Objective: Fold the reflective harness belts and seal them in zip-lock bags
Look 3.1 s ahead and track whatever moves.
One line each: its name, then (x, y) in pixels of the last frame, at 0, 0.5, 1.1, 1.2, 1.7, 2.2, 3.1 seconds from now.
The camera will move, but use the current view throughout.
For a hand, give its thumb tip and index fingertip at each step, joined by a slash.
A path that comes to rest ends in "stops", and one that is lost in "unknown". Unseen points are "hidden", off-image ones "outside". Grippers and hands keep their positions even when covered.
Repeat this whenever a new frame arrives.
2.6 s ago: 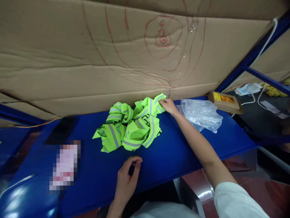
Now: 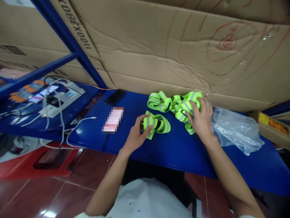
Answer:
neon green reflective harness belt: (156, 124) (150, 124) (155, 124) (154, 123) (163, 127) (174, 139) (169, 101)
neon green reflective harness belt: (187, 114) (184, 123) stops
left hand: (153, 126)/(148, 116) (138, 133)/(140, 121) (117, 128)/(105, 117) (120, 127)/(107, 116) (147, 134)/(144, 118) (157, 140)/(164, 131) (172, 101)/(178, 87)
right hand: (188, 112)/(191, 102) (156, 134)/(160, 120) (161, 131)/(165, 119) (161, 131)/(164, 119) (174, 136)/(175, 134) (191, 139)/(191, 134) (196, 95)/(198, 82)

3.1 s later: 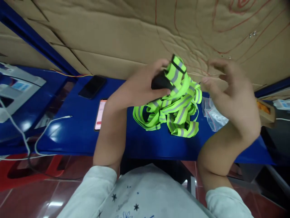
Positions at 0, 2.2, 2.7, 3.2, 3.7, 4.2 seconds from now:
neon green reflective harness belt: (167, 91) (151, 114) (156, 118) (166, 121) (169, 127) (168, 125)
right hand: (202, 81)/(204, 61) outside outside (228, 130)/(247, 106) (186, 127)/(187, 104) (172, 127)/(180, 104)

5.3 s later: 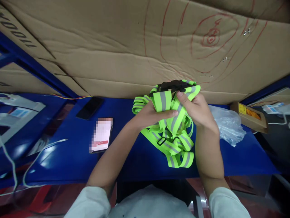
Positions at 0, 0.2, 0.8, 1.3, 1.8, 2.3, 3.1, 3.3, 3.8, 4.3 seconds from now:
neon green reflective harness belt: (172, 112) (172, 114) (182, 106) (181, 107) (173, 109) (158, 117) (164, 122) (165, 119) (168, 111) (163, 110)
left hand: (181, 113)/(179, 101) (178, 114)/(176, 104) (187, 125)/(192, 124) (170, 111)/(175, 95) (165, 112)/(170, 87) (168, 106)/(167, 98) (172, 110)/(169, 101) (170, 107)/(168, 97) (178, 116)/(181, 103) (172, 112)/(174, 112)
right hand: (176, 94)/(168, 94) (190, 103)/(174, 95) (191, 88)/(192, 77) (193, 91)/(191, 78) unknown

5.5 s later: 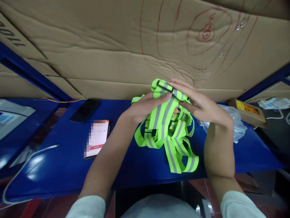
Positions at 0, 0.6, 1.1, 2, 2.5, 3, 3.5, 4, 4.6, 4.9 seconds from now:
neon green reflective harness belt: (163, 109) (166, 101) (157, 102) (174, 105) (172, 104) (172, 104) (171, 95) (156, 93) (160, 94) (166, 91)
left hand: (173, 92)/(176, 104) (176, 101)/(177, 99) (161, 91)/(167, 88) (188, 108)/(186, 102) (176, 111)/(174, 100) (170, 111)/(171, 102) (169, 97)/(173, 94) (157, 100)/(153, 82) (163, 106)/(158, 80) (177, 113)/(167, 75)
right hand: (176, 105)/(164, 87) (173, 90)/(172, 83) (173, 106)/(161, 90) (180, 101)/(169, 89) (172, 116)/(166, 94) (169, 114)/(170, 95) (170, 96)/(169, 84) (169, 90)/(166, 80) (156, 99)/(153, 87) (163, 99)/(164, 80)

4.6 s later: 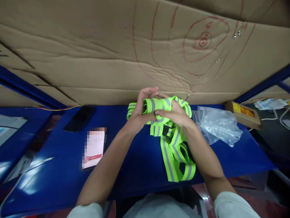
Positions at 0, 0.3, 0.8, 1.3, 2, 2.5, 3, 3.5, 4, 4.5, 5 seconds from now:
neon green reflective harness belt: (157, 106) (163, 106) (149, 117) (163, 132) (156, 128) (149, 125) (153, 129) (163, 133) (157, 138) (160, 136) (158, 134)
clear zip-lock bag: (220, 125) (220, 125) (220, 125) (182, 113) (171, 108) (161, 105) (155, 106) (154, 110) (143, 110) (141, 126) (141, 125)
left hand: (161, 118)/(155, 92) (175, 128)/(163, 89) (163, 121)/(155, 111) (171, 140)/(167, 126) (160, 133)/(155, 123) (155, 127)/(146, 119) (161, 132)/(151, 126) (152, 134)/(156, 129) (151, 135)/(151, 119) (161, 134)/(158, 126) (162, 134)/(157, 127)
right hand: (153, 113)/(151, 97) (160, 115)/(161, 93) (191, 97)/(194, 91) (177, 121)/(171, 118) (172, 129)/(167, 124) (166, 129)/(165, 123) (158, 137)/(155, 123) (168, 126)/(163, 123) (158, 137)/(160, 125) (168, 136)/(167, 124) (168, 133)/(170, 131)

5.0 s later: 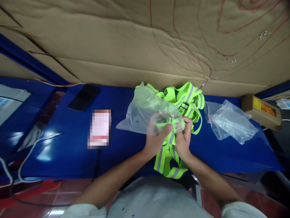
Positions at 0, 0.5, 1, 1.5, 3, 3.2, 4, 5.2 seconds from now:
neon green reflective harness belt: (167, 123) (168, 121) (167, 122) (171, 124) (160, 117) (159, 119) (166, 119) (160, 125)
clear zip-lock bag: (149, 112) (151, 106) (152, 108) (163, 119) (160, 117) (161, 117) (167, 116) (161, 122)
left hand: (172, 124)/(165, 116) (172, 120)/(166, 112) (176, 126)/(173, 115) (175, 130)/(166, 109) (177, 142)/(175, 122) (155, 116)/(159, 108) (161, 109)/(170, 100) (152, 104)/(158, 105)
right hand: (177, 124)/(179, 121) (174, 122)/(181, 116) (174, 121)/(183, 117) (177, 118)/(180, 118) (173, 121)/(172, 105) (179, 123)/(174, 108) (177, 113)/(176, 110) (177, 123)/(178, 123)

